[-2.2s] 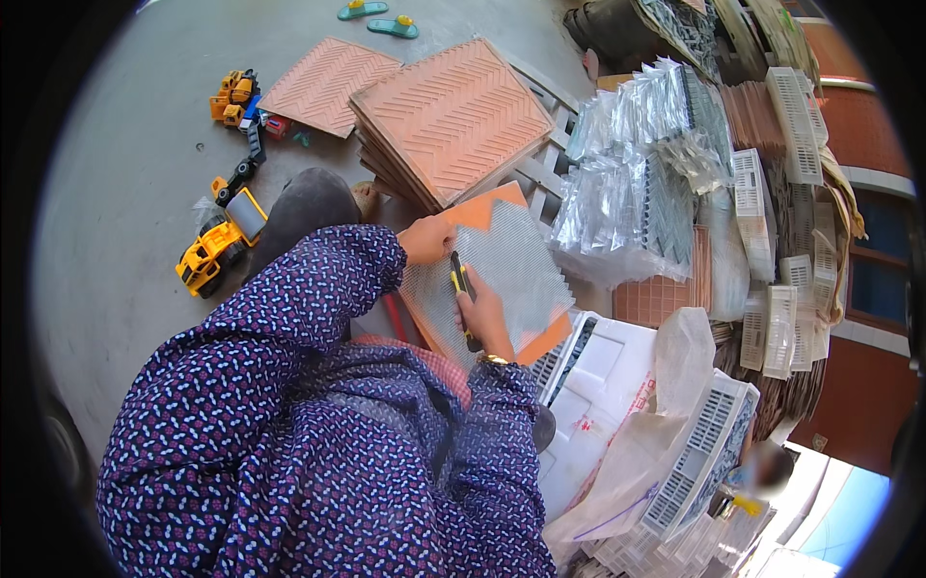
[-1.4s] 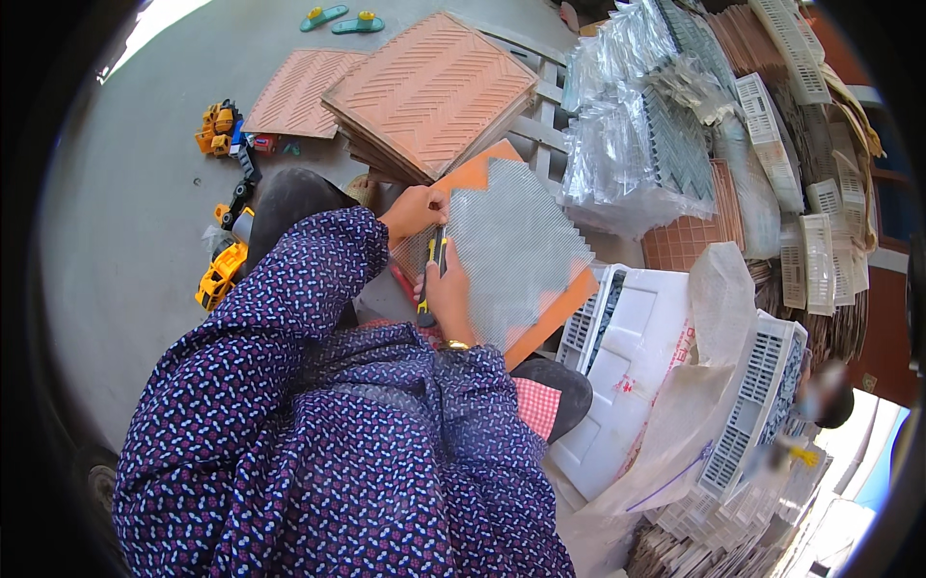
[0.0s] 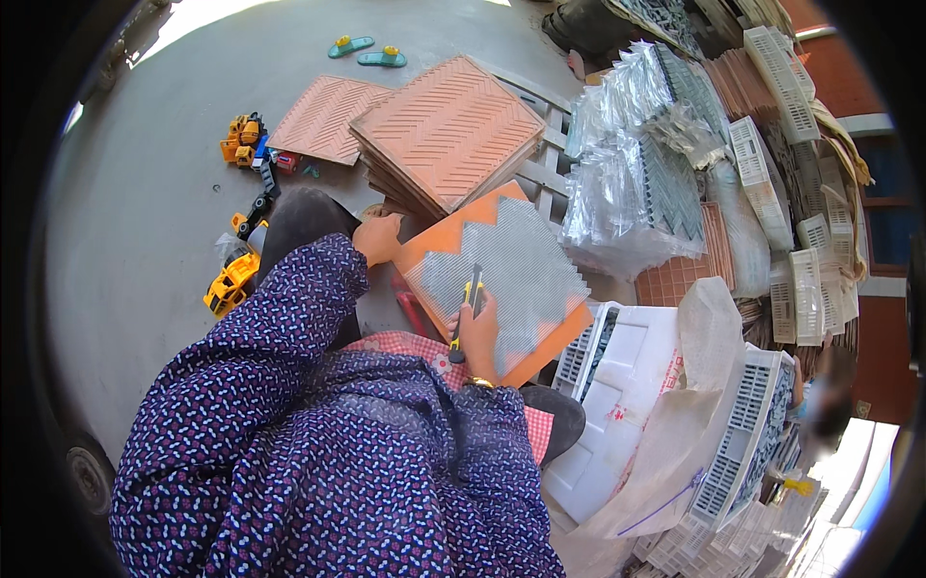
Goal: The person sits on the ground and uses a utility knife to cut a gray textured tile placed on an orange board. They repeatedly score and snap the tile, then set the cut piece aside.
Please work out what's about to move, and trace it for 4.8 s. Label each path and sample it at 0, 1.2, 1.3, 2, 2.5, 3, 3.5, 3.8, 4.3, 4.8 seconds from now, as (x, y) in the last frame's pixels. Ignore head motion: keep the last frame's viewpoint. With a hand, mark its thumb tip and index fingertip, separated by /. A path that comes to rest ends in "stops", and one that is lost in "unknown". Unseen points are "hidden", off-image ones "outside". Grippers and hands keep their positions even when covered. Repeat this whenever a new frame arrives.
yellow and black utility knife: (467, 311) (436, 293) (438, 296) (443, 316) (544, 267) (536, 270) (558, 256) (554, 269) (524, 350) (503, 238)
left hand: (397, 237)/(392, 236) (427, 265)/(418, 267) (430, 263)/(418, 266) (419, 264)/(413, 264) (409, 280)/(410, 261) (390, 249)/(389, 237) (403, 249)/(398, 238) (410, 215)/(409, 201) (489, 197)/(486, 194) (487, 207)/(484, 204)
right hand: (466, 306)/(478, 292) (435, 308)/(442, 305) (436, 311)/(443, 308) (441, 324)/(449, 320) (533, 275)/(547, 274) (540, 284)/(543, 278) (551, 267)/(562, 265) (556, 287)/(558, 283) (514, 358)/(528, 355) (503, 246)/(513, 220)

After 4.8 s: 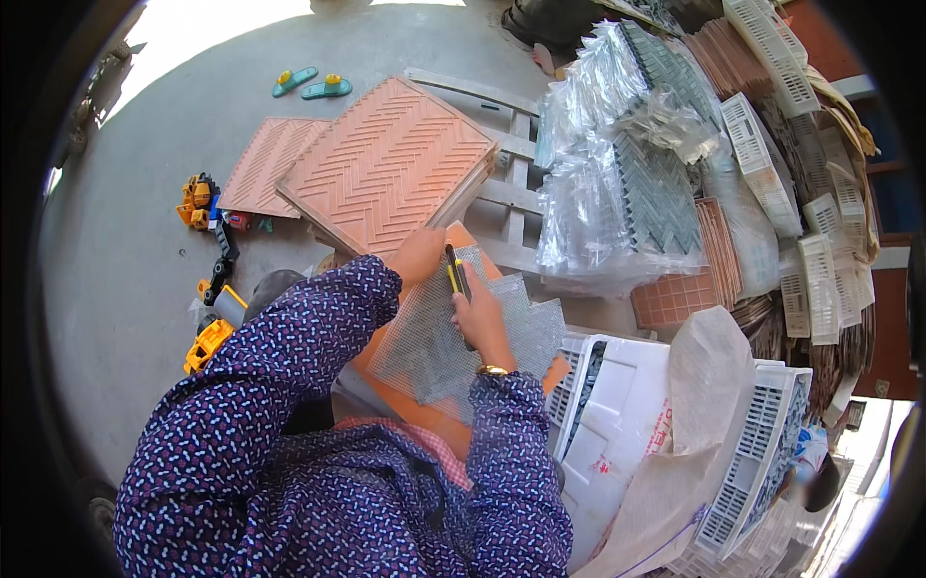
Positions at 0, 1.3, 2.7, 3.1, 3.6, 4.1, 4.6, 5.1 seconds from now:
yellow and black utility knife: (459, 286) (455, 290) (446, 303) (427, 335) (441, 324) (421, 333) (412, 366) (410, 353)
white mesh offcut strip: hidden (436, 243) (426, 233) (418, 225) (407, 242) (427, 235) (415, 276) (398, 309)
left hand: (440, 249)/(437, 245) (432, 251)/(432, 245) (429, 241)/(425, 234) (424, 236)/(422, 228) (413, 243)/(409, 240) (434, 236)/(431, 248) (422, 285)/(419, 271) (392, 309)/(390, 308)
right hand: (458, 296)/(469, 262) (456, 300)/(462, 271) (444, 321)/(452, 289) (428, 353)/(439, 314) (437, 331)/(450, 300) (420, 351)/(431, 316) (413, 376)/(423, 344) (412, 370)/(421, 338)

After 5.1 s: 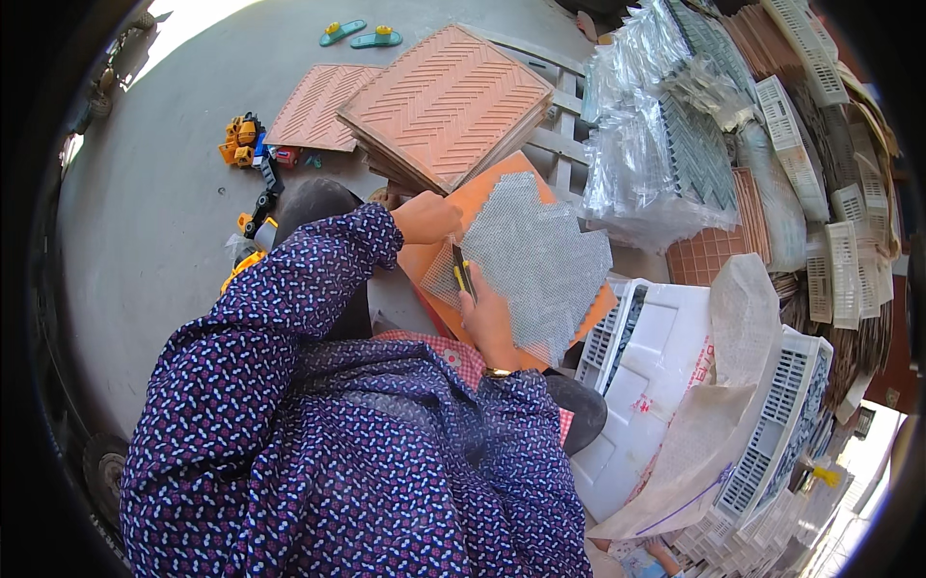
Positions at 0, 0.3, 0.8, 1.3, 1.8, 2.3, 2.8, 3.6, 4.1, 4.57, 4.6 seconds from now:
yellow and black utility knife: (463, 277) (456, 297) (464, 290) (447, 309) (445, 307) (443, 304) (446, 303) (567, 219) (549, 309) (542, 264) (541, 257)
gray mesh-backed tile sheet: (524, 264) (525, 266) (524, 269) (526, 266) (526, 266) (526, 266) (526, 266) (512, 259) (498, 265) (493, 275) (495, 275)
white mesh offcut strip: (453, 234) (452, 235) (432, 243) (436, 237) (425, 235) (425, 234) (410, 230) (436, 327) (452, 168) (504, 168) (511, 168)
left hand: (447, 233)/(445, 233) (444, 224)/(442, 223) (425, 249)/(423, 240) (432, 230)/(427, 228) (417, 236)/(412, 232) (416, 233)/(409, 231) (404, 228)/(401, 225) (451, 305)/(455, 300) (452, 179)/(449, 181) (501, 177)/(497, 172) (505, 177)/(501, 173)
right hand: (464, 295)/(475, 264) (458, 315)/(470, 284) (464, 302)/(475, 272) (450, 328)/(463, 294) (443, 326)/(458, 294) (439, 319)/(455, 288) (446, 323)/(463, 290) (561, 243)/(576, 230) (542, 331)/(557, 321) (537, 273)/(559, 245) (535, 265)/(558, 236)

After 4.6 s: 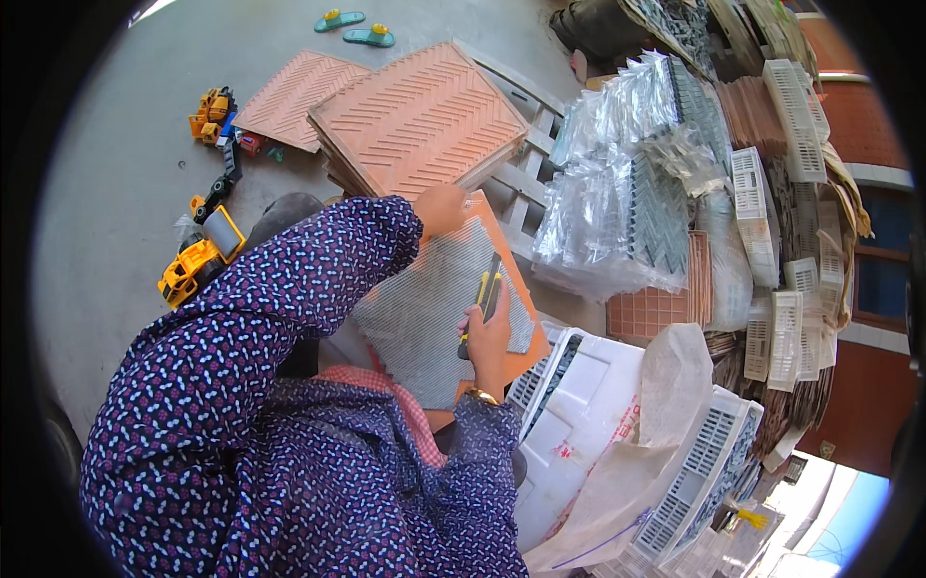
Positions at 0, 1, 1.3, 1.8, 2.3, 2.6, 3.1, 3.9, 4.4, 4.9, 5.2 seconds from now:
yellow and black utility knife: (483, 301) (477, 259) (474, 256) (478, 246) (475, 245) (474, 239) (474, 241) (474, 289) (463, 293) (444, 291) (428, 286)
right hand: (476, 309)/(503, 282) (472, 258)/(489, 234) (470, 259)/(488, 234) (474, 264)/(488, 236) (474, 268)/(490, 235) (473, 265)/(488, 233) (467, 281)/(484, 245) (470, 296)/(484, 266) (459, 296)/(477, 269) (439, 292)/(463, 269) (423, 289)/(449, 266)

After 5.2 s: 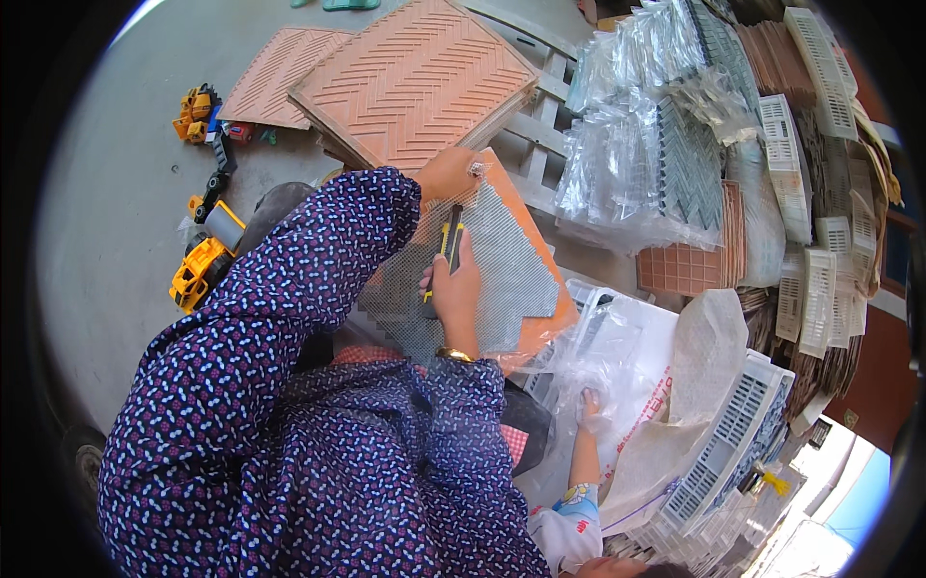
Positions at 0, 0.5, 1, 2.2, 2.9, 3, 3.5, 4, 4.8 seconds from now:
yellow and black utility knife: (446, 254) (431, 246) (443, 276) (448, 225) (445, 254) (447, 260) (456, 277) (454, 282) (434, 274)
left hand: (482, 181)/(481, 173) (479, 181)/(480, 174) (351, 82)/(345, 56) (437, 213)/(435, 200) (434, 206)/(429, 207) (435, 205)/(431, 206) (439, 216)/(437, 215) (432, 222)/(433, 218) (430, 224)/(431, 219)
right hand: (440, 259)/(467, 231) (425, 244)/(452, 216) (437, 283)/(461, 250) (451, 251)/(461, 215) (445, 284)/(459, 244) (446, 292)/(460, 252) (452, 285)/(465, 250) (451, 284)/(462, 250) (427, 282)/(449, 253)

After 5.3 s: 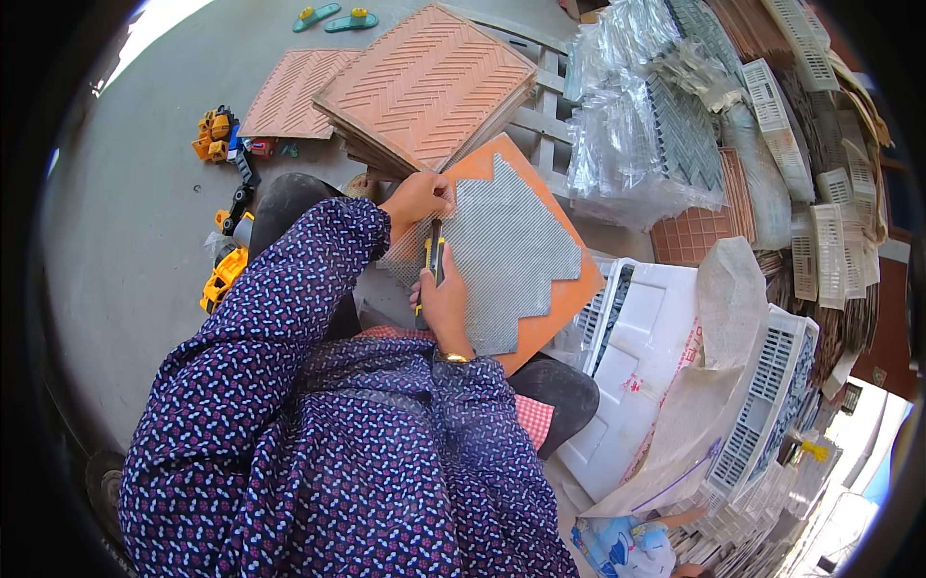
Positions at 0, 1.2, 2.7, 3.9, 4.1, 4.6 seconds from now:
yellow and black utility knife: (431, 264) (430, 238) (430, 255) (437, 283) (430, 283) (413, 274)
left hand: (448, 207)/(446, 201) (265, 169)/(264, 170) (422, 213)/(415, 213) (420, 226)/(419, 226) (419, 227)/(418, 223) (414, 226)/(414, 221)
right hand: (425, 271)/(447, 242) (434, 263)/(441, 226) (433, 285)/(443, 248) (434, 291)/(445, 258) (425, 291)/(439, 257) (410, 283)/(426, 250)

